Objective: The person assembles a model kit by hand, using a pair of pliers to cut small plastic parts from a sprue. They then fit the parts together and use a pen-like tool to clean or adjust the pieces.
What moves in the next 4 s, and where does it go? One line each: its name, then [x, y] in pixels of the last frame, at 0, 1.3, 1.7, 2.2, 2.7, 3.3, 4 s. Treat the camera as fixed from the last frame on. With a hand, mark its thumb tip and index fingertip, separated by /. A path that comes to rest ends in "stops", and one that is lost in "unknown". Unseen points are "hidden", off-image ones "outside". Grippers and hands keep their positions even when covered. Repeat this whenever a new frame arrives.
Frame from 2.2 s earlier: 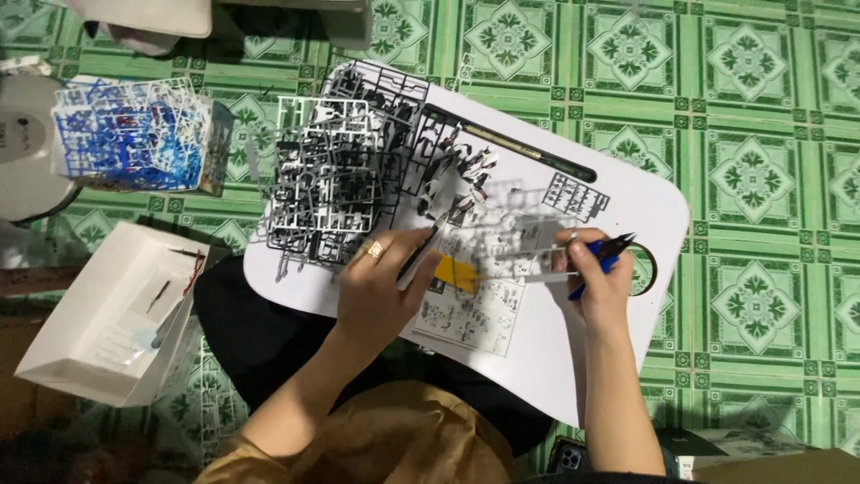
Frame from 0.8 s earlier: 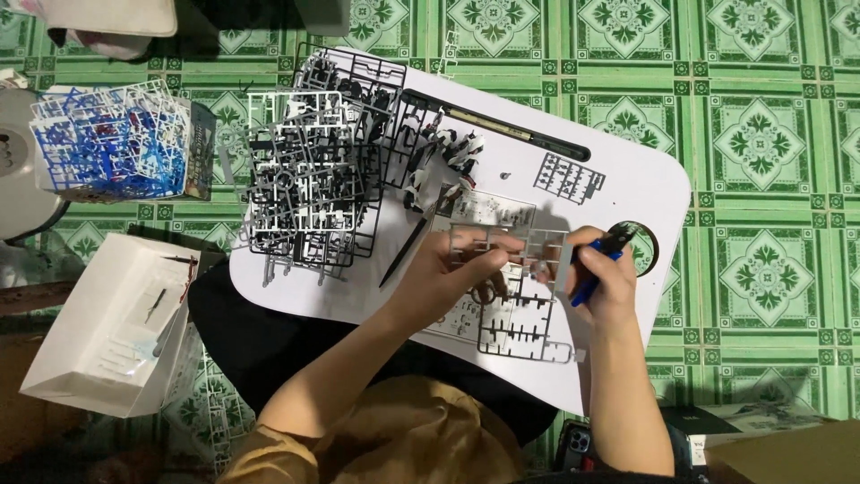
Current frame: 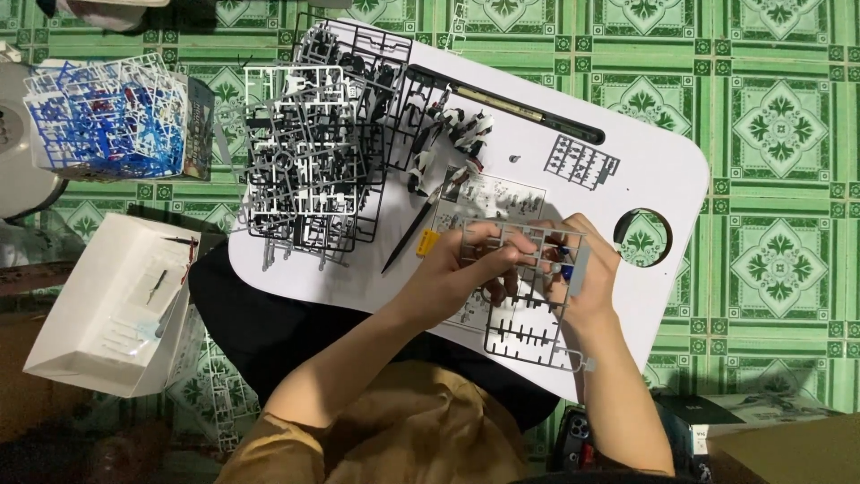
grey plastic sprue: [532, 290] [528, 297] [528, 298] [527, 298] [528, 300] [522, 236] [574, 262]
blue-handled cutting pliers: [567, 266] [564, 272] [562, 273] [562, 272] [567, 274] [604, 259] [637, 250]
left hand: [515, 255]/[529, 253] [536, 289]/[533, 266] [539, 287]/[532, 271] [536, 286]/[532, 266] [536, 285]/[535, 263] [496, 210]/[503, 183] [515, 266]/[520, 260]
right hand: [543, 261]/[537, 238] [532, 270]/[526, 239] [531, 281]/[528, 243] [527, 282]/[527, 235] [532, 284]/[546, 262] [643, 229]/[565, 230] [681, 229]/[622, 233]

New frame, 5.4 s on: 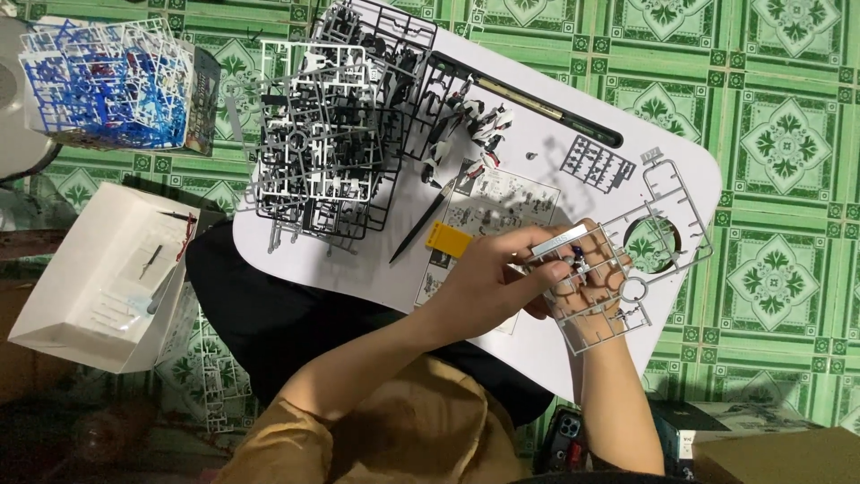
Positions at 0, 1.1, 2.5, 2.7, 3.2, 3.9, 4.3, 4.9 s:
grey plastic sprue: [621, 258] [623, 262] [600, 216] [590, 192] [578, 197] [589, 202] stops
blue-handled cutting pliers: [580, 263] [583, 265] hidden [613, 252] [633, 259] [572, 268] [569, 264] [566, 261]
left hand: [564, 266]/[569, 264] [562, 269]/[568, 265] [551, 249]/[558, 239] [539, 223]/[541, 215] [547, 246]/[544, 255] [552, 258]/[557, 257] [549, 255]/[551, 256] [548, 250]/[547, 253]
right hand: [540, 235]/[555, 220] [538, 247]/[552, 230] [541, 242]/[548, 221] [635, 225]/[596, 221] [664, 233]/[621, 226] [536, 251]/[536, 240] [538, 253]/[536, 234] [538, 253]/[537, 241]

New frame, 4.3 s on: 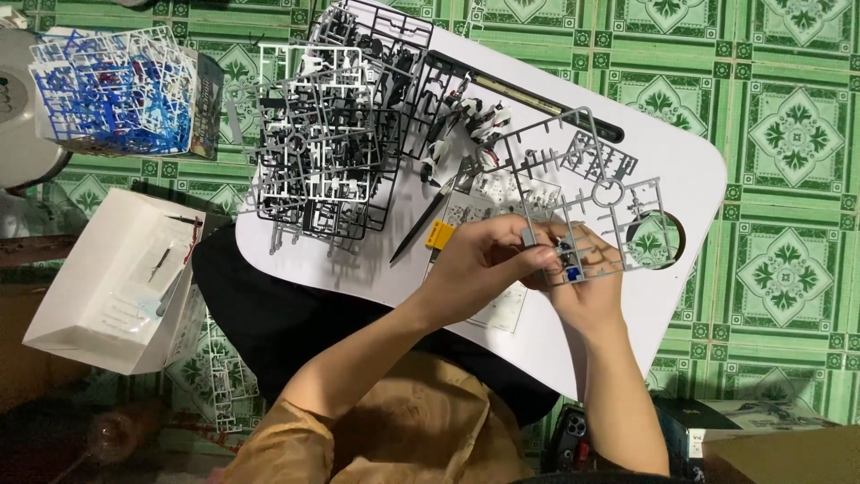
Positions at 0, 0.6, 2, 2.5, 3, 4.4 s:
grey plastic sprue: [586, 196] [586, 198] [547, 216] [603, 182] [235, 184] [226, 223]
blue-handled cutting pliers: [570, 263] [567, 262] [617, 263] [615, 264] [492, 312] [449, 336]
black pen-like hobby knife: [419, 226] [419, 226] [419, 226] [419, 226] [419, 226] [430, 193]
left hand: [548, 255]/[550, 256] [546, 250]/[546, 253] [522, 270]/[507, 266] [430, 287]/[439, 275] [324, 218]/[310, 163] [411, 212]/[412, 203]
right hand: [537, 252]/[536, 233] [537, 253]/[537, 240] [600, 239]/[597, 233] [641, 230]/[641, 216] [519, 289]/[516, 237] [572, 293]/[577, 288]

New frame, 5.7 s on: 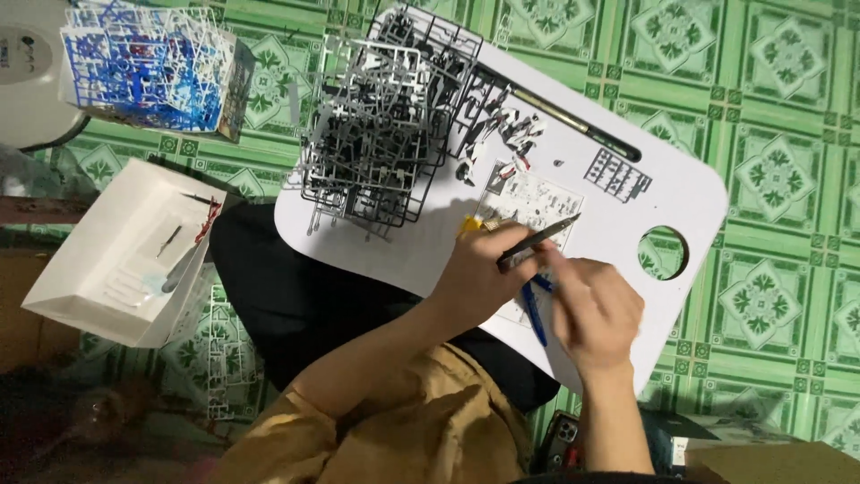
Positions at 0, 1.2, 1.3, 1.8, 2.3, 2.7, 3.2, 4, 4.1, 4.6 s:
black pen-like hobby knife: [537, 238] [854, 319] outside outside [816, 307] [815, 301] [810, 309] [776, 314] stops
tiny grey plastic model part: hidden [741, 205] [744, 210] [753, 212] [723, 215] [727, 210] [732, 217] [740, 189] [746, 190] [752, 190]
left hand: [550, 254]/[545, 250] [700, 225]/[713, 193] [709, 228]/[722, 199] [715, 234]/[733, 200] [703, 233]/[723, 214] [692, 232]/[739, 212] [703, 249]/[739, 227] [715, 208]/[728, 176] [716, 209]/[733, 179] [714, 209]/[737, 181]
right hand: [564, 262]/[555, 255] [815, 261]/[803, 253] [839, 271]/[826, 258] [825, 284]/[825, 255] [747, 248]/[806, 245] [710, 239]/[785, 220] [721, 241]/[796, 229] [726, 262]/[768, 240] [730, 261]/[761, 241] [730, 259]/[760, 241]

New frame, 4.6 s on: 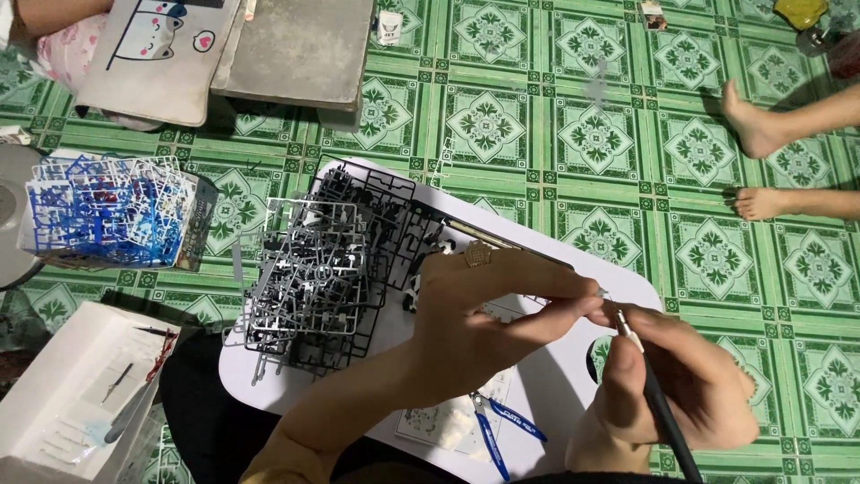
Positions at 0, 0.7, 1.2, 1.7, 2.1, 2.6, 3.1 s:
black pen-like hobby knife: [656, 395] [652, 389] [661, 388] [650, 392] [658, 391] [656, 393] [703, 426]
tiny grey plastic model part: [602, 292] [604, 287] [598, 304] [594, 317] [599, 320] [609, 314] [606, 329]
left hand: [583, 307]/[585, 287] [583, 300]/[587, 277] [577, 320]/[576, 295] [571, 328]/[578, 304] [575, 333]/[584, 311] [585, 330]/[593, 304] [585, 343]/[592, 312]
right hand: [626, 341]/[648, 323] [621, 328]/[648, 312] [621, 323]/[642, 307] [595, 329]/[620, 318] [594, 335]/[623, 318] [609, 328]/[636, 321] [684, 388]/[677, 350]

